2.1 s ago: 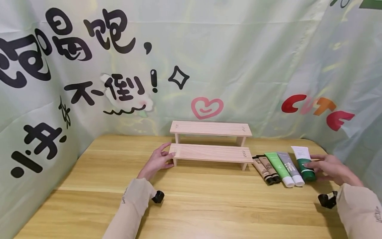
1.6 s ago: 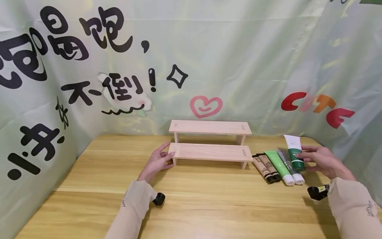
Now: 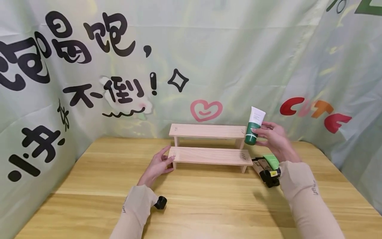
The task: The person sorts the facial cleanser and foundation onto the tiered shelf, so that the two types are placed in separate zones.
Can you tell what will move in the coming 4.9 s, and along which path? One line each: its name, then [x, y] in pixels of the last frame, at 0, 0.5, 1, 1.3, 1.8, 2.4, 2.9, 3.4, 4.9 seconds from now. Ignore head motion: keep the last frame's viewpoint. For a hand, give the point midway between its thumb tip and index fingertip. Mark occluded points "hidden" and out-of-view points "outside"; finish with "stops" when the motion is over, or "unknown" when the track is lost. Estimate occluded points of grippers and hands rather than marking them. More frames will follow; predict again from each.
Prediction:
white and dark green cleanser tube: [254, 125] [238, 120] [219, 117] [208, 114] [189, 115] [184, 116] stops
right hand: [259, 126] [242, 121] [223, 119] [212, 116] [194, 116] [192, 119] [225, 121] [259, 126] [298, 160]

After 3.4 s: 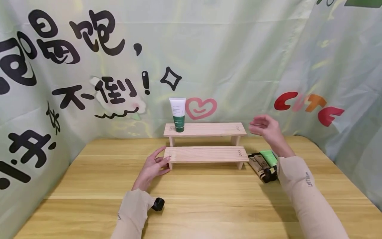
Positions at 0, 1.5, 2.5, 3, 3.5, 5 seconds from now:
gray-purple cleanser tube: [285, 167] [285, 167] [284, 165] [284, 156] [272, 142] [229, 113]
right hand: [254, 123] [294, 155] [290, 160] [292, 152] [280, 139] [235, 112]

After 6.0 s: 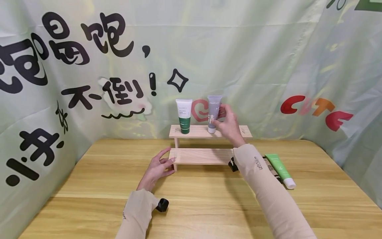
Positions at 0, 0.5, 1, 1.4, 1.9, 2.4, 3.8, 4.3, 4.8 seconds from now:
light green cleanser tube: [281, 171] [281, 171] [281, 171] [281, 171] [281, 171] [281, 171] [279, 157] [268, 138] [257, 120]
right hand: [218, 114] [223, 116] [252, 121] [268, 130] [279, 143] [282, 154] [284, 153] [274, 134] [264, 116]

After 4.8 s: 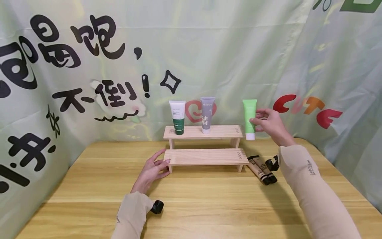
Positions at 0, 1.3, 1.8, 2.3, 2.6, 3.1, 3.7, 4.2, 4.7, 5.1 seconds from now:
light green cleanser tube: [250, 119] [223, 116] [234, 114] stops
right hand: [256, 116] [233, 114] [228, 117] [229, 118] [240, 121] [256, 129] [265, 148] [268, 159] [267, 163] [267, 164]

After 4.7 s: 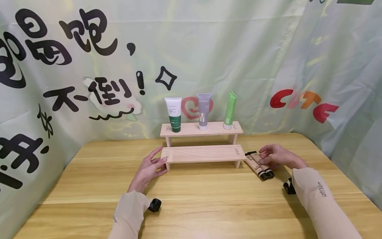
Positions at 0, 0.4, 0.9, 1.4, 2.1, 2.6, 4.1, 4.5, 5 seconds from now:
beige foundation tube with black cap: [262, 164] [262, 163] [261, 153] [254, 144] [237, 141] [222, 139] [187, 143] stops
right hand: [264, 158] [264, 160] [265, 149] [258, 141] [242, 138] [228, 137] [191, 141] [194, 143] [224, 140]

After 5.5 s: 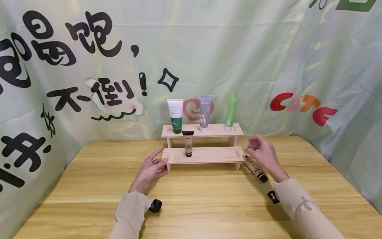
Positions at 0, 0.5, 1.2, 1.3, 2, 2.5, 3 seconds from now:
beige foundation tube with black cap: [255, 169] [255, 169] [254, 169] [254, 169] [255, 158] [252, 150] hidden
right hand: [251, 146] [257, 157] [254, 166] [254, 166] [257, 154] [256, 146] unknown

